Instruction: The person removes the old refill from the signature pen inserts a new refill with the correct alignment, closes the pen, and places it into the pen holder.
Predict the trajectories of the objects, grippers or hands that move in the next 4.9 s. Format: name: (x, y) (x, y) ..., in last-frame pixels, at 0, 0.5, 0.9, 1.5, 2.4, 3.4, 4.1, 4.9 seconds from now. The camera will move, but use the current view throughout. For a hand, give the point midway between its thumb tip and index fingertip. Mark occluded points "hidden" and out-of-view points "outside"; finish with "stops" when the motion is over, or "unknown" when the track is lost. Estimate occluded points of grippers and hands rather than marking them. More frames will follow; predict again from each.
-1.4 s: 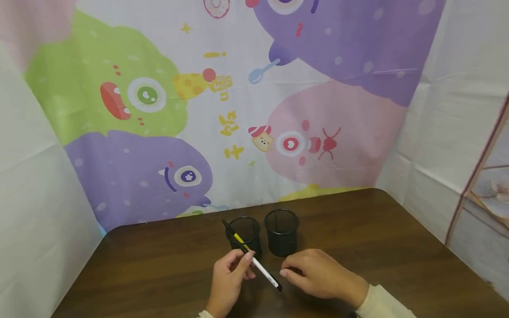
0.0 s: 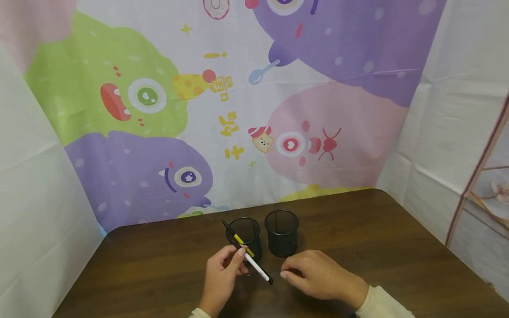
white pen with black cap: (251, 261) (242, 258) (237, 252) (237, 245) (233, 232) (231, 219) (232, 223) (233, 233)
left hand: (244, 244) (236, 241) (231, 237) (230, 228) (227, 218) (226, 209) (226, 213) (229, 219)

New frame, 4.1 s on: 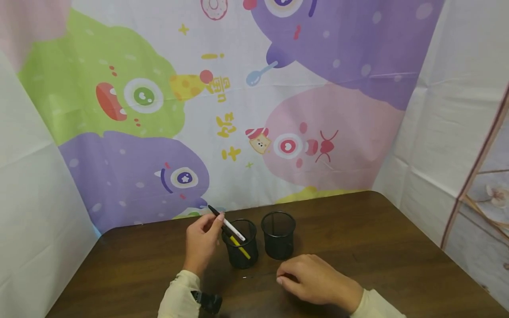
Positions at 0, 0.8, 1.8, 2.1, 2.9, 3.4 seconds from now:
white pen with black cap: (228, 224) (229, 235) (233, 242) (233, 245) stops

